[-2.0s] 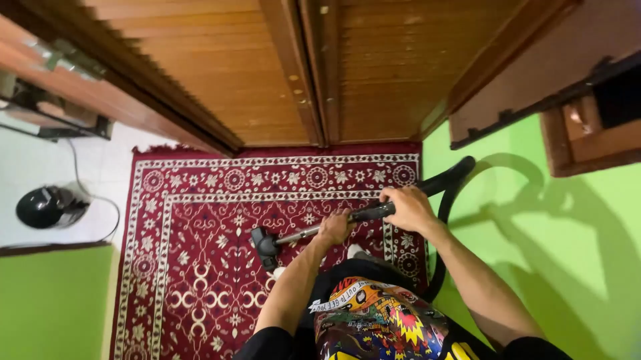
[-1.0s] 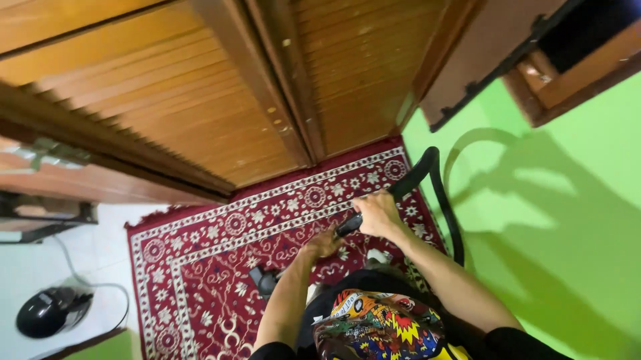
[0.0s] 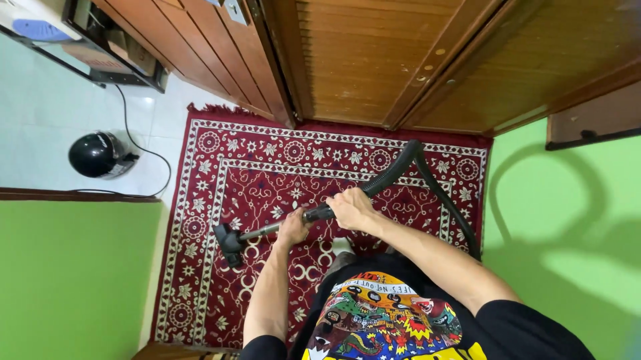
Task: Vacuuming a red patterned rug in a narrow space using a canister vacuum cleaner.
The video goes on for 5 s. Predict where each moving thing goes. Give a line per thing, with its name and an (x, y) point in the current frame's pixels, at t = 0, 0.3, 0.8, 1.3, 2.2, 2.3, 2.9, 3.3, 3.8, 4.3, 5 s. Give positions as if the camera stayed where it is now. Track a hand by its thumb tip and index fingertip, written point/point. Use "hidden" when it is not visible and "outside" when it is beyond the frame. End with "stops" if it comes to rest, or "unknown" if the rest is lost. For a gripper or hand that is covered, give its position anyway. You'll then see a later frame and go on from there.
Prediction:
vacuum cleaner wand with floor head and black hose: (311, 215) (320, 220) (366, 209) (465, 165) (382, 188) (370, 193) (313, 220) (339, 208) (398, 155) (390, 150) (308, 208)
left hand: (310, 225)/(307, 213) (317, 229)/(313, 217) (361, 218)/(353, 208) (460, 179)/(448, 172) (374, 201)/(369, 193) (360, 205)/(358, 197) (316, 230)/(307, 220) (340, 220)/(328, 212) (399, 168)/(383, 163) (388, 165)/(379, 159) (313, 219)/(304, 213)
right hand: (341, 215)/(335, 208) (352, 222)/(347, 212) (409, 205)/(402, 199) (521, 150)/(512, 147) (421, 174)/(416, 173) (407, 179)/(402, 177) (341, 204)/(335, 201) (371, 196)/(368, 189) (437, 138)/(432, 129) (423, 130)/(429, 123) (333, 190)/(333, 185)

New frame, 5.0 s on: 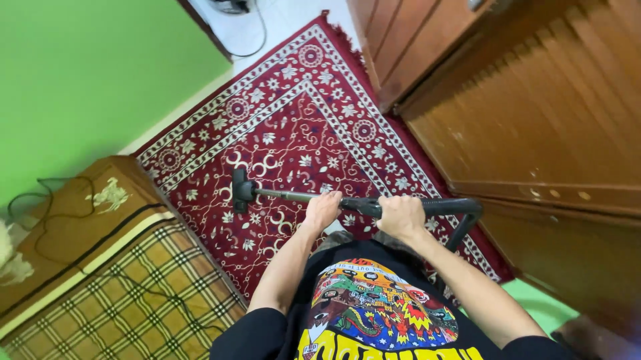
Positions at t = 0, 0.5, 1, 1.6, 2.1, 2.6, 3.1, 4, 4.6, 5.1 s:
vacuum cleaner wand with floor head and black hose: (347, 203) (304, 195) (347, 202) (449, 199) (487, 204) (470, 204) (387, 184) (324, 172) (392, 202) (446, 222)
left hand: (339, 210)/(337, 200) (298, 199)/(299, 191) (340, 210)/(338, 198) (434, 208)/(430, 196) (466, 212)/(465, 197) (447, 209)/(460, 197) (376, 193)/(382, 177) (316, 179)/(325, 162) (377, 201)/(384, 187) (429, 216)/(434, 212)
right hand: (383, 216)/(386, 212) (335, 206)/(335, 199) (383, 213)/(387, 206) (499, 208)/(502, 207) (547, 225)/(548, 224) (516, 225)/(518, 225) (411, 203)/(418, 205) (340, 192)/(345, 185) (416, 230)/(421, 215) (481, 246)/(479, 240)

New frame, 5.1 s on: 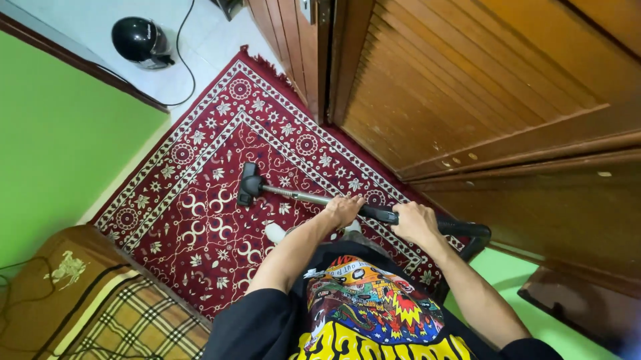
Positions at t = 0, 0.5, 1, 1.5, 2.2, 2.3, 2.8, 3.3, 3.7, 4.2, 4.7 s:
vacuum cleaner wand with floor head and black hose: (367, 211) (335, 196) (257, 187) (203, 185) (260, 211) (278, 212) (346, 223) (313, 210) (243, 196) (175, 198) (207, 211)
left hand: (354, 209)/(360, 204) (331, 200)/(334, 190) (256, 198)/(259, 182) (203, 197)/(210, 178) (257, 216)/(260, 204) (271, 215)/(277, 206) (338, 229)/(340, 216) (307, 219)/(312, 202) (243, 207)/(247, 192) (180, 208)/(188, 193) (212, 219)/(217, 204)
right hand: (395, 226)/(394, 220) (358, 203)/(362, 200) (268, 195)/(276, 192) (209, 195)/(214, 189) (275, 228)/(284, 219) (299, 229)/(306, 221) (375, 245)/(380, 241) (336, 223)/(340, 227) (257, 207)/(264, 206) (182, 210)/(187, 208) (219, 226)/(227, 217)

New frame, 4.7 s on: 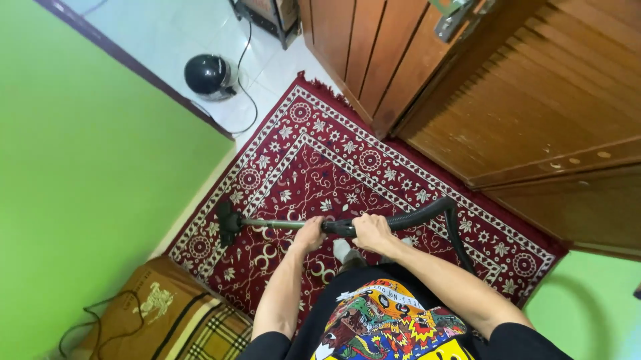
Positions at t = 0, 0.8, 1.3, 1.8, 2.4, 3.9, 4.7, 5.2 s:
vacuum cleaner wand with floor head and black hose: (329, 227) (428, 216) (485, 217) (480, 199) (409, 193) (433, 297) (417, 280) (334, 268)
left hand: (325, 235)/(327, 221) (416, 226)/(414, 212) (465, 229)/(463, 213) (465, 213)/(462, 198) (404, 208)/(399, 191) (418, 300)/(421, 283) (399, 278)/(404, 263) (324, 270)/(331, 254)
right hand: (355, 240)/(360, 230) (465, 227)/(466, 221) (529, 230)/(530, 225) (529, 199)/(528, 201) (448, 190)/(449, 191) (468, 337)/(469, 315) (459, 308)/(461, 304) (350, 293)/(358, 283)

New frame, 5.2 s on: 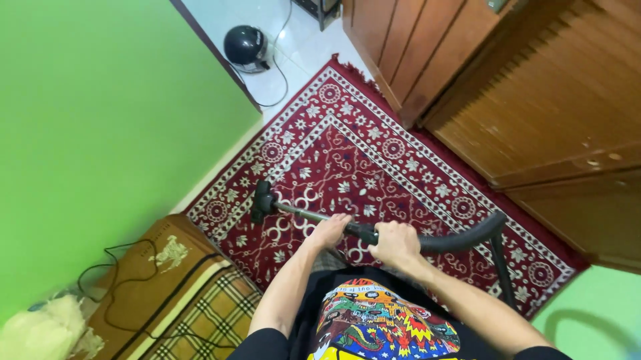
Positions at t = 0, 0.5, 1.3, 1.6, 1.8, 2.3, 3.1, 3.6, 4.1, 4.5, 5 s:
vacuum cleaner wand with floor head and black hose: (354, 229) (281, 215) (290, 230) (319, 224) (356, 224) (479, 219) (497, 210) (449, 197) (361, 180) (305, 180) (292, 203)
left hand: (341, 234)/(350, 220) (273, 221)/(286, 208) (286, 235)/(291, 219) (311, 229)/(317, 214) (346, 230)/(349, 215) (462, 227)/(458, 211) (475, 219)/(475, 204) (429, 206)/(433, 193) (348, 190)/(356, 177) (295, 191)/(304, 178) (286, 209)/(294, 197)
right hand: (370, 247)/(379, 240) (284, 231)/(295, 222) (301, 255)/(308, 239) (336, 246)/(339, 232) (382, 243)/(382, 229) (528, 240)/(523, 225) (542, 225)/(550, 219) (486, 209)/(492, 200) (379, 187)/(388, 175) (313, 193)/(323, 178) (305, 226)/(309, 208)

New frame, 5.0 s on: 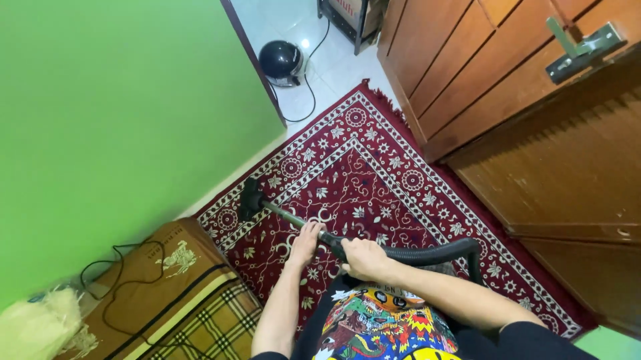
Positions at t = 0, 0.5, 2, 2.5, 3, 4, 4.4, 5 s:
vacuum cleaner wand with floor head and black hose: (327, 238) (338, 247) (513, 259) (514, 255) (516, 244) (413, 246) (386, 235) (335, 208)
left hand: (317, 241)/(326, 229) (330, 252)/(333, 235) (486, 267)/(481, 250) (487, 264)/(485, 245) (490, 252)/(485, 238) (396, 250)/(400, 238) (370, 241)/(378, 229) (326, 218)/(332, 206)
right hand: (344, 268)/(348, 250) (359, 279)/(362, 262) (570, 288)/(563, 273) (568, 280)/(561, 267) (579, 263)/(575, 254) (442, 266)/(450, 257) (407, 253)/(416, 244) (349, 220)/(357, 211)

